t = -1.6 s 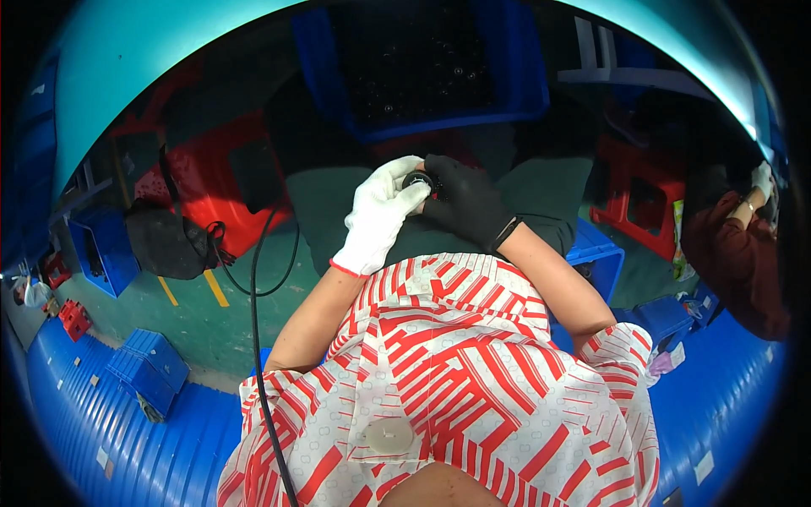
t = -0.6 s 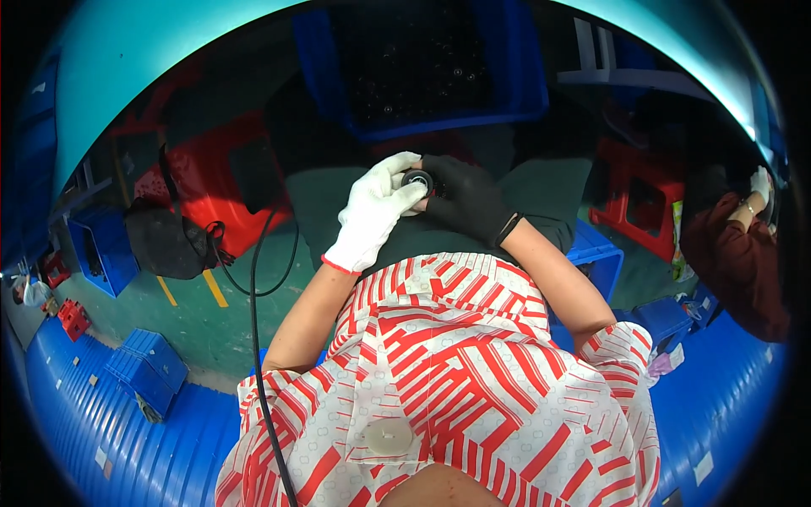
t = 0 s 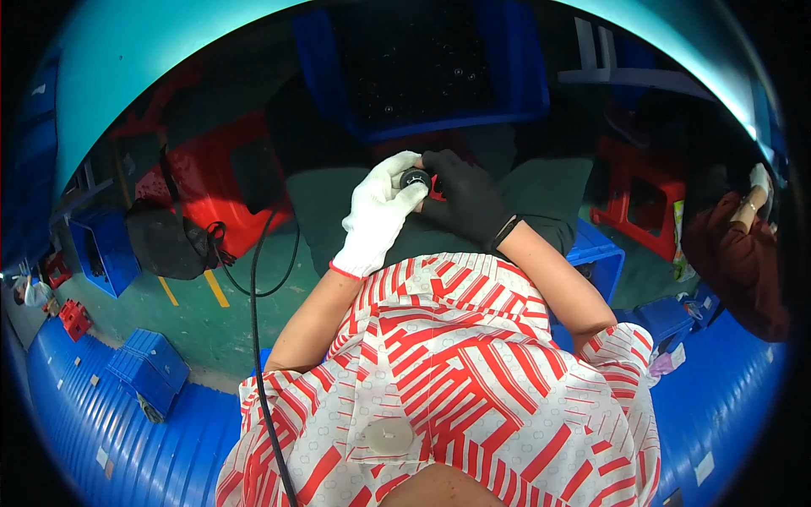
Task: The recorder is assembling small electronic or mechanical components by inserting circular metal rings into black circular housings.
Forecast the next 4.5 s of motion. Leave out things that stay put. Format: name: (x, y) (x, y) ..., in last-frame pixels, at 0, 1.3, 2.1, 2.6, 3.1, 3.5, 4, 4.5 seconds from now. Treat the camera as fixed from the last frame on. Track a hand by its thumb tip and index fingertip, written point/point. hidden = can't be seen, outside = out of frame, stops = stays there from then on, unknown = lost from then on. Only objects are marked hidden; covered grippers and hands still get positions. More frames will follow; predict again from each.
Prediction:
black ring housing with metal insert: (414, 181) (415, 185) (418, 174) (418, 175) (419, 175) (424, 161) hidden hidden
left hand: (425, 186)/(415, 156) (427, 190)/(419, 156) (410, 171)/(415, 151) (427, 202)/(415, 142) unknown
right hand: (419, 202)/(422, 168) (420, 204)/(418, 175) (418, 195)/(418, 155) (444, 160)/(415, 176) (443, 159)/(416, 179) (447, 145)/(421, 154) (623, 44)/(622, 28) unknown

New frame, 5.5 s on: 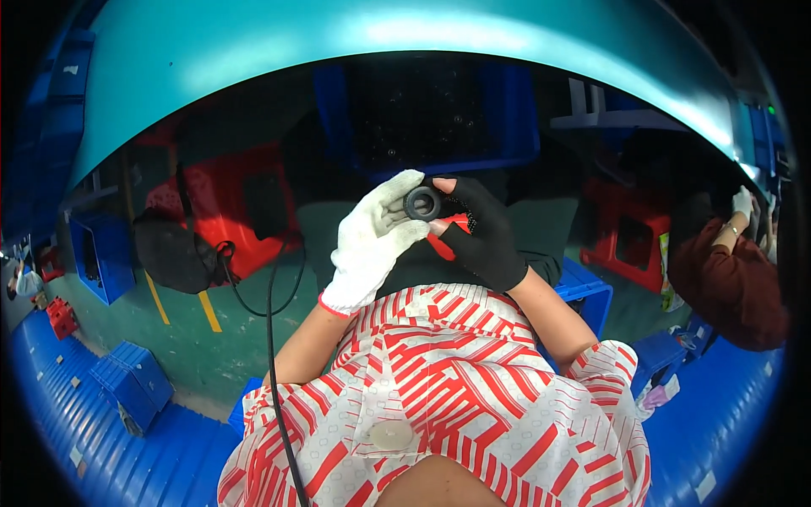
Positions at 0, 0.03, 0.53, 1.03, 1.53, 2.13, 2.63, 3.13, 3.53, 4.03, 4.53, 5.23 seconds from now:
black ring housing: (422, 204) (422, 204) (419, 197) (424, 203) (414, 194) (379, 184) (373, 188) (384, 188) (369, 178) (399, 192) (417, 199) (415, 211)
round chrome metal insert: hidden hidden hidden hidden hidden hidden outside outside outside (420, 187) (430, 201) (421, 215)
left hand: (425, 227)/(409, 177) (425, 227)/(409, 177) (413, 214)/(403, 175) (407, 216)/(401, 188) (406, 207)/(399, 172) (365, 178)/(382, 160) (361, 183)/(376, 164) (371, 182)/(386, 163) (351, 182)/(371, 147) (383, 199)/(402, 155) (411, 204)/(426, 173) (431, 218)/(404, 164)
right hand: (437, 228)/(438, 183) (437, 228)/(438, 182) (434, 211)/(430, 192) (446, 189)/(424, 203) (428, 211)/(431, 195) outside outside outside outside (429, 205)/(425, 171) (440, 217)/(440, 188) (436, 226)/(428, 188)

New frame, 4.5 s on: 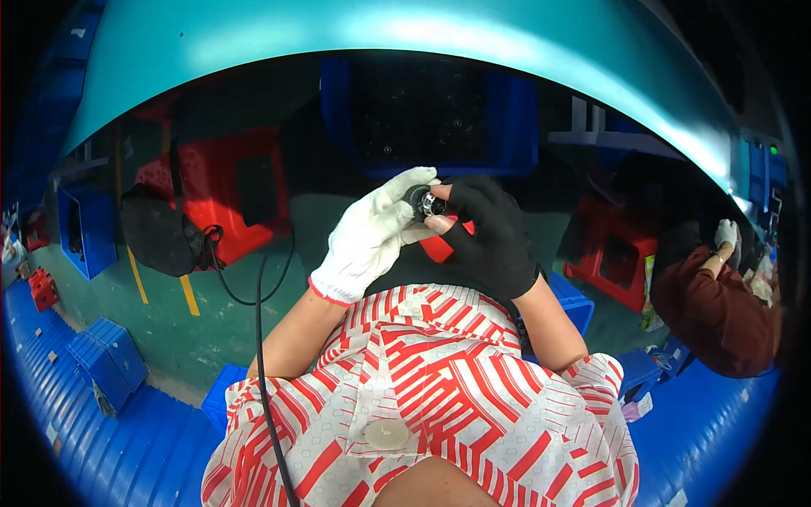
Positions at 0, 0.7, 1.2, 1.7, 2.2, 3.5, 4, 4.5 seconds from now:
black ring housing: (418, 202) (412, 212) (413, 214) (416, 214) (411, 205) (413, 210) (414, 218) (416, 217)
round chrome metal insert: (430, 204) (418, 218) (417, 219) (414, 213) (412, 208) (415, 210) (415, 218) (417, 217)
left hand: (412, 206)/(429, 176) (428, 222)/(407, 164) (425, 225)/(417, 190) (422, 221)/(418, 194) (418, 210)/(412, 186) (424, 221)/(412, 185) stops
right hand: (439, 222)/(443, 193) (431, 229)/(428, 191) (431, 224)/(428, 202) (427, 222)/(425, 204) (427, 214)/(420, 186) (415, 235)/(415, 202) (417, 239)/(415, 210) (418, 237)/(424, 206)

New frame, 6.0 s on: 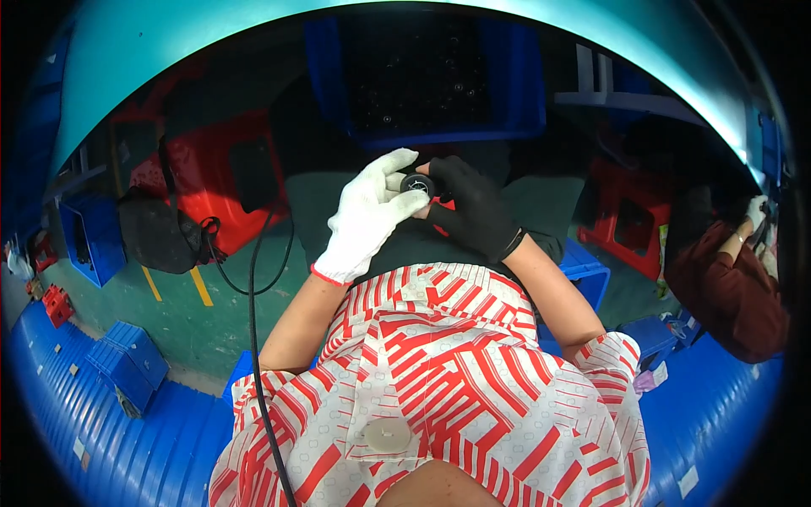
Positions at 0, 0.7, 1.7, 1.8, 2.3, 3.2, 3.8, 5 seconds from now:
black ring housing: (417, 189) (416, 201) (416, 185) (413, 185) (425, 131) hidden hidden hidden
round chrome metal insert: (417, 189) (417, 199) (416, 185) (413, 185) (425, 131) hidden hidden hidden
left hand: (422, 192)/(412, 157) (427, 204)/(417, 158) (422, 211)/(418, 149) (422, 210)/(414, 147) (400, 183)/(380, 139) (387, 161)/(381, 130) (387, 150)/(379, 134) (413, 177)/(408, 146)
right hand: (424, 212)/(420, 172) (417, 220)/(414, 187) (426, 206)/(425, 164) (425, 205)/(422, 165) (433, 168)/(444, 115) outside unknown

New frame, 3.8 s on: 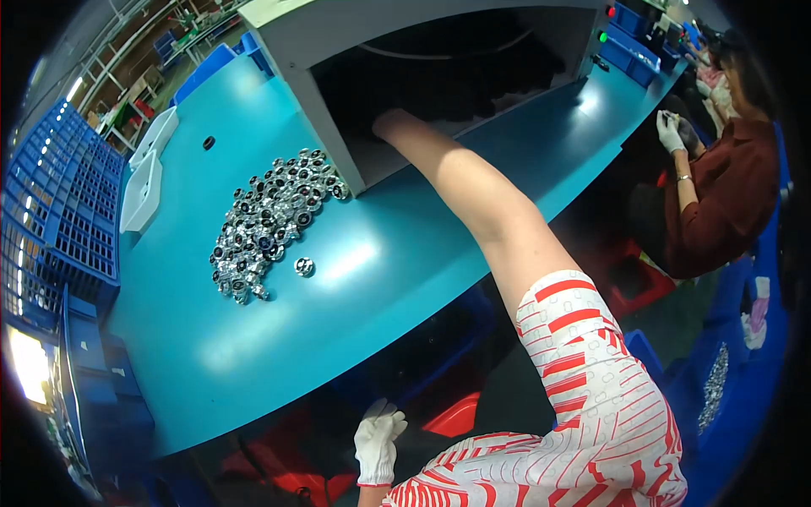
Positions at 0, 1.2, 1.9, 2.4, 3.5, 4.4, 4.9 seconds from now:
round chrome metal insert: (304, 267) (304, 267) (304, 267) (304, 267) hidden (346, 394) (398, 431)
black ring housing: hidden (435, 180) (461, 211) (415, 380) (392, 424) (373, 426) (396, 427)
black ring housing: hidden (455, 165) (458, 198) (459, 225) stops
left hand: (389, 416)/(383, 404) (411, 424)/(402, 404) (440, 398)/(430, 372) (428, 415)/(394, 385) (385, 433)/(379, 412) (374, 435)/(365, 412) (402, 437)/(388, 412)
right hand: (349, 100)/(352, 79) (438, 179)/(428, 160) (464, 176)/(459, 152) (429, 376)/(408, 355) (407, 420)/(400, 408) (368, 390)/(348, 371) (417, 433)/(402, 421)

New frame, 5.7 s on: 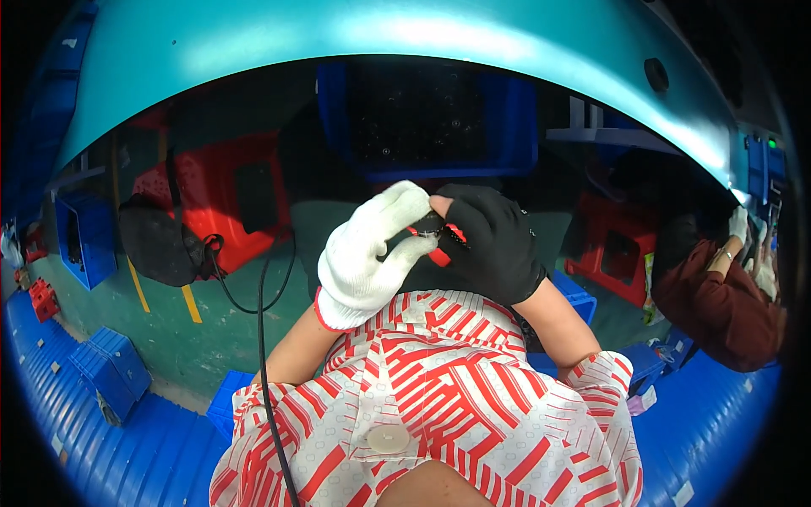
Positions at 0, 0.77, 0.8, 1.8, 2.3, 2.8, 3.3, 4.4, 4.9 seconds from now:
round chrome metal insert: (428, 232) (421, 229) (421, 228) (416, 203) (422, 226) (429, 233) (435, 240) (442, 230) (436, 230)
black ring housing: (427, 223) (415, 220) (415, 220) (414, 199) (417, 216) (430, 227) stops
left hand: (436, 241)/(433, 210) (425, 239)/(417, 200) (424, 238)/(419, 201) (410, 207)/(416, 189) (423, 227)/(420, 203) (436, 238)/(437, 210) (439, 230)/(439, 208) (444, 232)/(442, 204) (438, 231)/(438, 210)
right hand: (443, 234)/(433, 196) (434, 238)/(428, 205) (432, 239)/(428, 206) (424, 212)/(420, 184) (430, 235)/(430, 205) (439, 245)/(443, 218) (434, 248)/(440, 219) (434, 240)/(445, 203) (429, 246)/(440, 216)

